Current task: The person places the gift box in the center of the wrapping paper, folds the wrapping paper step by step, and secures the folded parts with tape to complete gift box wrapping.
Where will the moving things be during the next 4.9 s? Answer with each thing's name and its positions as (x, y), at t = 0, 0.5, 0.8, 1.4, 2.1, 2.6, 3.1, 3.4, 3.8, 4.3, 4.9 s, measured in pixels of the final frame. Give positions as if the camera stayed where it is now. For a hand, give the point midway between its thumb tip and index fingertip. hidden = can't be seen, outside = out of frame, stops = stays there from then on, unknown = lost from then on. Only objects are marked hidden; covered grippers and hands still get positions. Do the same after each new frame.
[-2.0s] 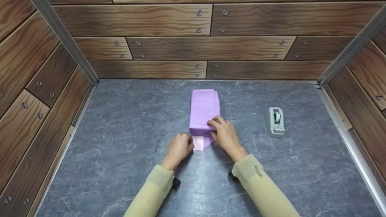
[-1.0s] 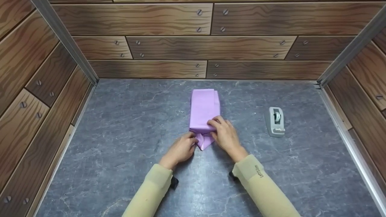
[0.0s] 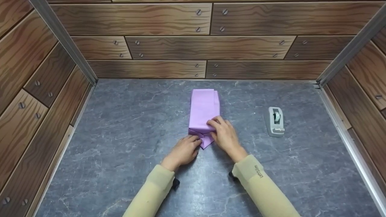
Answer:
left hand: (206, 146) (206, 147) (201, 146) (206, 151) (212, 161) (206, 152) (211, 161) (212, 160) (209, 155) (209, 156) (210, 150)

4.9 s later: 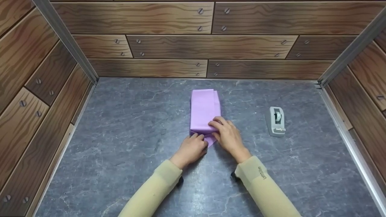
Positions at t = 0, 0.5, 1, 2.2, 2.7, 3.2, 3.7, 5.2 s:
left hand: (210, 149) (211, 147) (211, 146) (211, 134) (212, 133) (207, 129) stops

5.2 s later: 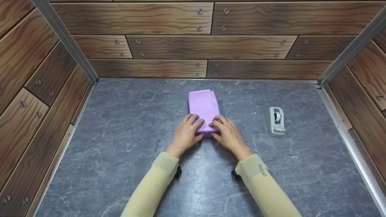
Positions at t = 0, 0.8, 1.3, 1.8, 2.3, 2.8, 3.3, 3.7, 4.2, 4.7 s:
right hand: (216, 132) (216, 132) (217, 131) (242, 126) (278, 120) (284, 126) stops

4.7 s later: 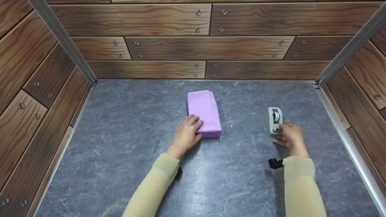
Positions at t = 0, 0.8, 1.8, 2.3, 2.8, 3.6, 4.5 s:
piece of clear tape: (278, 126) (279, 133) (279, 134) (279, 134) (274, 136) (226, 135) (206, 130)
right hand: (283, 128) (284, 135) (283, 139) (285, 138) (278, 141) (231, 139) (213, 138)

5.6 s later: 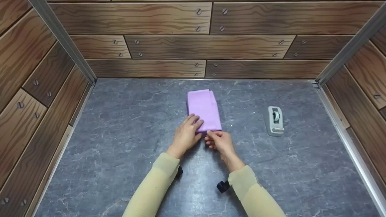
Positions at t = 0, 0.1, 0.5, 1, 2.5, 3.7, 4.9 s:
right hand: (212, 135) (212, 135) (212, 135) (213, 135) (217, 139) (216, 132) (223, 119)

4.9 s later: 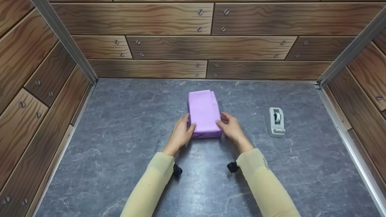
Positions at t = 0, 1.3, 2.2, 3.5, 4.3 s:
gift box in purple wrapping paper: (204, 114) (210, 122) stops
left hand: (198, 121) (201, 130) (200, 126) (198, 124) (198, 123)
right hand: (224, 119) (228, 131) (226, 127) (226, 126) (225, 123)

